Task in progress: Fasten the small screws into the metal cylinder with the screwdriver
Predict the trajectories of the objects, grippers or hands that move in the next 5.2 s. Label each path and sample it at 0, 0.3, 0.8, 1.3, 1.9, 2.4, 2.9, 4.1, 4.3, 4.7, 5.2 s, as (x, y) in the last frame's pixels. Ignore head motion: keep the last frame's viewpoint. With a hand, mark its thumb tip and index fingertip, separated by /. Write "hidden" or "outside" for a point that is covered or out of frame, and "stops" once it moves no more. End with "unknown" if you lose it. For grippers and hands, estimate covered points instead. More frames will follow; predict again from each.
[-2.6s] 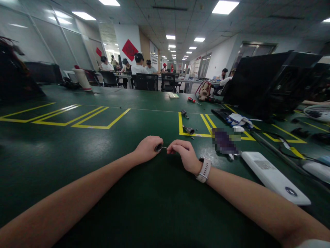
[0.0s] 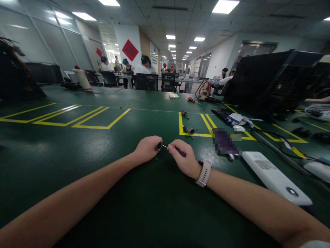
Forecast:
right hand: (169, 147)/(169, 154) (170, 144)/(171, 152) (174, 140)/(172, 147) (171, 144)/(171, 152) (172, 143)/(170, 150) (174, 140)/(172, 147) (175, 140)/(173, 146) (170, 145)/(167, 151) (168, 146)/(165, 150) (169, 145)/(167, 154) (172, 142)/(172, 150)

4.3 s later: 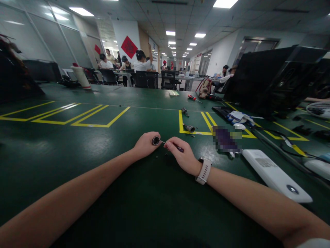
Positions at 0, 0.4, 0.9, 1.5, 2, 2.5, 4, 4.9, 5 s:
purple-handled screwdriver: (173, 145) (173, 148) (173, 145) (174, 144) (174, 144) (175, 144) (180, 137) stops
left hand: (161, 142)/(158, 143) (162, 144)/(158, 145) (160, 144)/(159, 146) (159, 145)/(159, 146) (159, 145)/(160, 147) (159, 145)/(160, 147) (164, 146)/(165, 146) (164, 145)/(161, 147) (164, 147)/(160, 149)
right hand: (167, 144)/(165, 148) (168, 143)/(167, 152) (172, 140)/(171, 148) (173, 139)/(172, 147) (173, 139)/(173, 145) (175, 137)/(175, 144) (181, 134)/(180, 137) stops

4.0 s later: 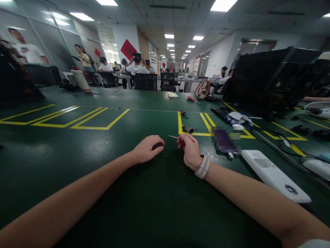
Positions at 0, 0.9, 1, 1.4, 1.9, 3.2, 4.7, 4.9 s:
metal cylinder: (157, 146) hidden hidden hidden hidden (157, 154) (159, 160) (159, 160)
purple-handled screwdriver: (179, 138) (179, 138) (180, 139) (179, 139) (179, 139) (190, 167) (176, 191) (176, 191)
left hand: (163, 148)/(164, 148) (163, 147)/(160, 149) (164, 148)/(160, 151) (181, 178)/(178, 181) (184, 209)/(190, 188) (159, 159)/(162, 145) (164, 160)/(166, 153) (164, 160)/(166, 153)
right hand: (180, 135)/(179, 139) (180, 135)/(179, 139) (179, 135)/(179, 139) (179, 135)/(178, 139) (173, 137)/(174, 139) (182, 162)/(184, 173) (165, 186)/(167, 186) (166, 184)/(167, 185)

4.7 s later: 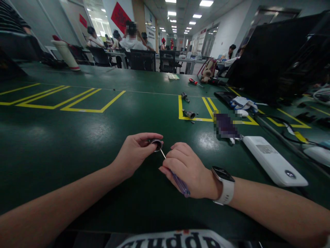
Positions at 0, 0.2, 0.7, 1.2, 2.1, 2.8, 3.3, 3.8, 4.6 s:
metal cylinder: (156, 145) (157, 145) (157, 146) (158, 146) (150, 139) (150, 139) (150, 138) (153, 136) (156, 138)
purple-handled screwdriver: (175, 176) (175, 176) (176, 175) (174, 179) (185, 166) (183, 156) (175, 147) (188, 138) (184, 147)
left hand: (162, 145)/(164, 137) (162, 144)/(164, 137) (162, 146)/(165, 138) (164, 147)/(165, 138) (157, 137)/(157, 132) (157, 137)/(156, 131) (156, 137)/(154, 130) (158, 140)/(156, 129) (159, 141)/(158, 131)
right hand: (162, 171)/(165, 171) (163, 169)/(165, 170) (164, 171)/(164, 172) (162, 171)/(164, 172) (184, 171)/(182, 176) (181, 172)/(179, 165) (167, 161)/(170, 152) (182, 131)/(184, 145) (174, 141)/(178, 154)

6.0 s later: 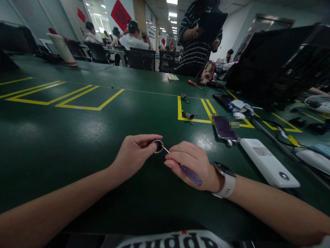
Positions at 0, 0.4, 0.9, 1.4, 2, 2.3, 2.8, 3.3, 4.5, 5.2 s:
metal cylinder: (158, 146) (155, 142) (154, 137) (154, 137) (160, 142) (160, 144) (159, 146) (158, 144) (152, 121) (151, 122)
purple-handled screwdriver: (182, 167) (192, 147) (184, 142) (181, 151) (184, 162) (181, 165) (178, 171) (177, 167) (174, 127) (168, 125)
left hand: (161, 144)/(165, 139) (159, 141)/(162, 136) (157, 139)/(155, 130) (157, 140)/(155, 131) (162, 145)/(162, 135) (161, 146)/(164, 137) (159, 146)/(163, 140) (159, 144)/(163, 139) (162, 125)/(156, 124) (161, 125)/(155, 125)
right hand: (167, 165)/(164, 163) (181, 142)/(177, 153) (176, 137)/(178, 147) (171, 149)/(173, 158) (171, 160)/(168, 161) (166, 164)/(165, 163) (165, 169)/(164, 169) (164, 166)/(162, 165) (169, 125)/(167, 126) (167, 125)/(164, 126)

